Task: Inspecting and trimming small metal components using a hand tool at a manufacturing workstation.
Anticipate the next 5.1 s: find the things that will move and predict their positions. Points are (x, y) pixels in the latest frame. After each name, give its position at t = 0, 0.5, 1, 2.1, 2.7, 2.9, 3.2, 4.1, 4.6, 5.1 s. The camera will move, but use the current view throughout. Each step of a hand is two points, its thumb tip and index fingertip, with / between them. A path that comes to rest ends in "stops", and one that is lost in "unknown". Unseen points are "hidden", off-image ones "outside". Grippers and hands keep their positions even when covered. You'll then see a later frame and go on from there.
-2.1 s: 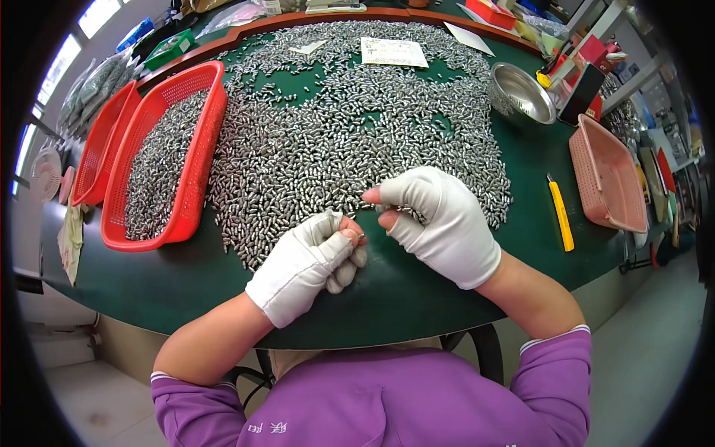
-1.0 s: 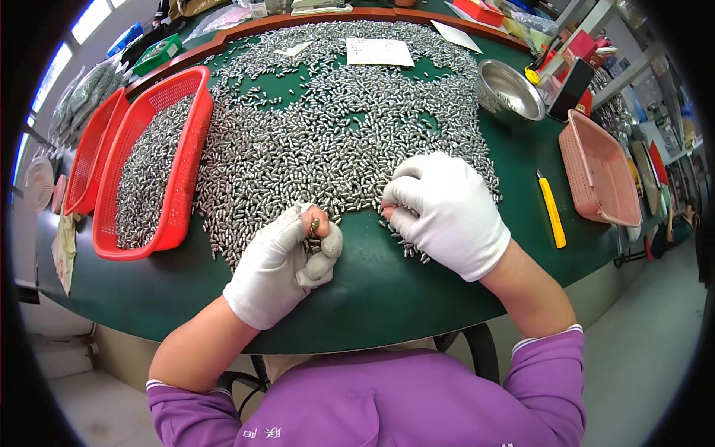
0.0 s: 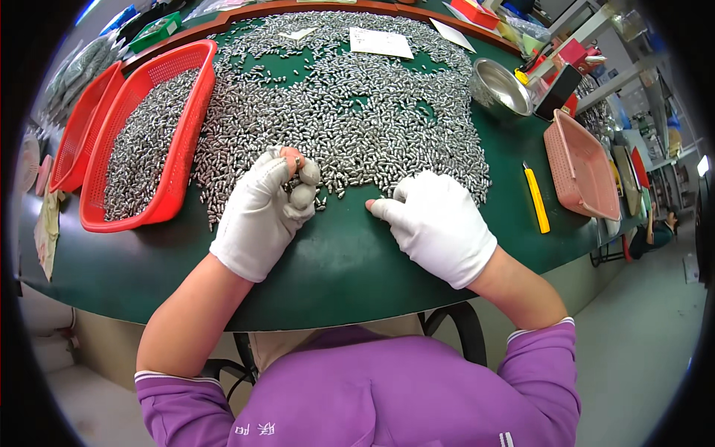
handful of small silver metal parts: (296, 173) (299, 174) (301, 176) (301, 173) (300, 172) (295, 172) (287, 174) (285, 166) (304, 181) (303, 193)
left hand: (288, 159)/(291, 163) (292, 160)/(295, 161) (293, 160)/(300, 165) (292, 159)/(300, 161) (291, 156)/(295, 162) (287, 159)/(293, 163) (282, 158)/(287, 163) (276, 149)/(282, 154) (303, 164)/(300, 167) (295, 182)/(306, 175)
right hand: (394, 219)/(388, 214) (404, 226)/(391, 217) (382, 220)/(374, 211) (376, 268)/(367, 257) (535, 280)/(532, 276) (537, 309)/(543, 305) (477, 295)/(483, 285) (526, 312)/(526, 311) (478, 258)/(486, 238) (383, 180)/(382, 169)

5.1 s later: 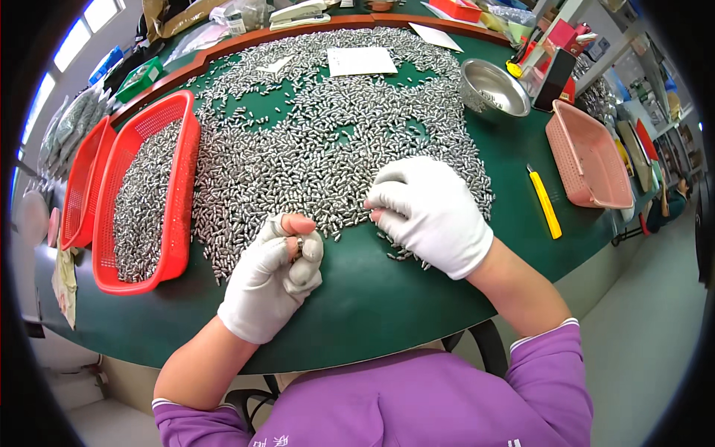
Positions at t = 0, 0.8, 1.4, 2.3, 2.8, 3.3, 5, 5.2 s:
handful of small silver metal parts: (298, 246) (302, 251) (319, 266) (335, 261) (337, 262) (336, 265) (174, 156) hidden
left hand: (287, 236)/(299, 226) (287, 229)/(304, 238) (316, 248)/(326, 255) (331, 248)/(343, 260) (332, 251)/(344, 259) (332, 255)/(340, 256) (169, 133)/(179, 132) (144, 129)/(145, 134)
right hand: (381, 214)/(378, 203) (382, 233)/(384, 223) (369, 241)/(373, 229) (357, 262)/(358, 243) (357, 258)/(358, 241) (357, 258)/(360, 245) (372, 218)/(370, 209) (361, 222)/(359, 213)

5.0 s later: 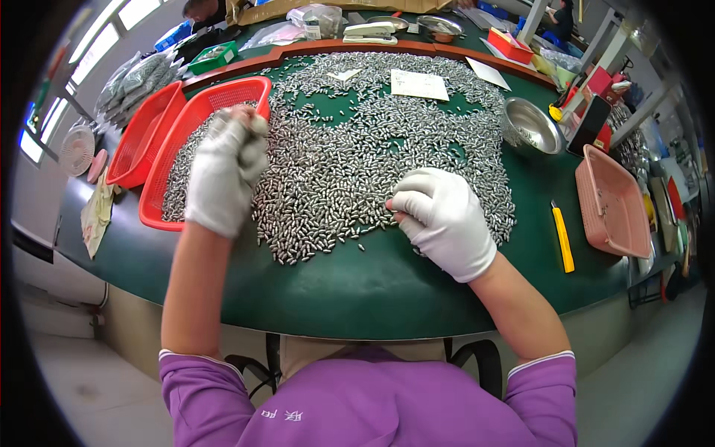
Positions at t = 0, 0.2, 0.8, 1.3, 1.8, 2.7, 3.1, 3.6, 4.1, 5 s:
yellow utility knife: (563, 238) (563, 238) (563, 238) (564, 232) (412, 336) (398, 333) (547, 248) (552, 233) stops
left hand: (241, 110)/(249, 111) (209, 103)/(208, 108) (308, 237)/(311, 240) (354, 307)/(358, 302) (348, 309)/(353, 306) (354, 315)/(350, 309) (344, 280)/(346, 279) (348, 219)/(352, 217) stops
right hand: (401, 218)/(400, 209) (391, 219)/(391, 209) (470, 171)/(473, 160) (567, 245)/(573, 242) (429, 367)/(420, 324) (419, 370)/(404, 325) (541, 287)/(549, 246) (452, 279)/(457, 244) (391, 241)/(386, 215) (401, 240)/(403, 232)

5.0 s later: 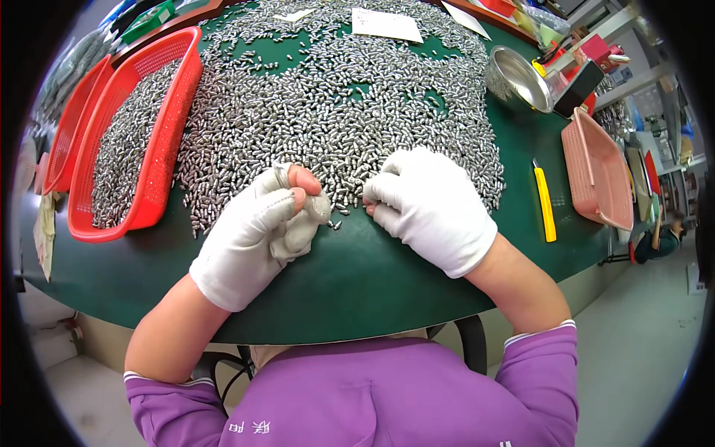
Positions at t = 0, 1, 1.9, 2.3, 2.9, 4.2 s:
left hand: (299, 191)/(311, 187) (334, 209)/(335, 222) (329, 214)/(338, 208) (334, 218)/(343, 211) (338, 218)/(343, 217) (331, 213)/(336, 212)
right hand: (374, 209)/(376, 200) (359, 228)/(352, 212) (385, 198)/(392, 192) (395, 191)/(396, 182) (372, 214)/(372, 203) (411, 171)/(415, 166)

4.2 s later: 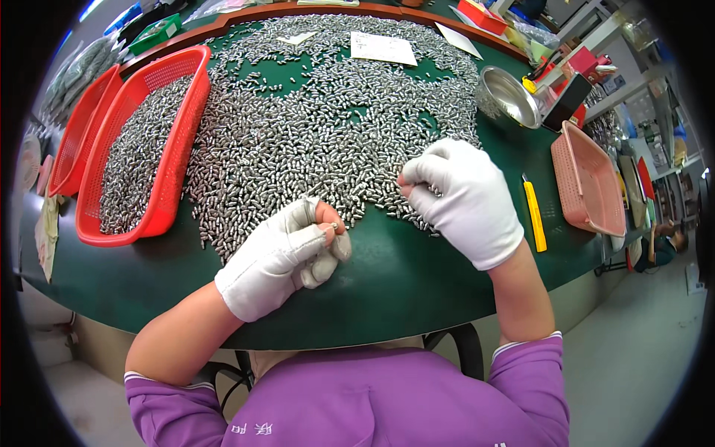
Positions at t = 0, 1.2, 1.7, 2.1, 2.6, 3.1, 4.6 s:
handful of small silver metal parts: (334, 229) (337, 240) (324, 218) (314, 236) (313, 235) (314, 230) (343, 240)
left hand: (334, 226)/(338, 226) (341, 227)/(343, 233) (320, 208)/(330, 218) (322, 219)/(325, 204) (319, 216)/(337, 199) (325, 229)/(338, 196) (343, 234)/(346, 236)
right hand: (406, 188)/(410, 183) (362, 236)/(360, 222) (376, 214)/(372, 205) (366, 227)/(370, 216) (375, 212)/(377, 205) (365, 206)/(370, 157) (356, 242)/(354, 227)

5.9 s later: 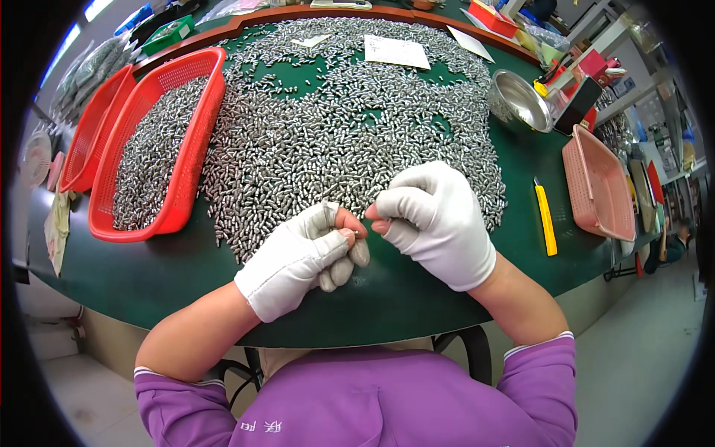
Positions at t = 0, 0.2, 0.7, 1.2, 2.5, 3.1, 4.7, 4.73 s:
left hand: (354, 229)/(356, 233) (351, 226)/(356, 231) (347, 223)/(352, 219) (360, 236)/(360, 237) (349, 224)/(353, 220) (354, 225)/(356, 232) (276, 170)/(277, 169) (277, 171)/(277, 172)
right hand: (379, 228)/(382, 213) (391, 207)/(390, 195) (389, 218)/(390, 209) (366, 241)/(368, 228) (375, 227)/(377, 217) (373, 241)/(364, 227) (425, 172)/(428, 161) (449, 155)/(453, 142)

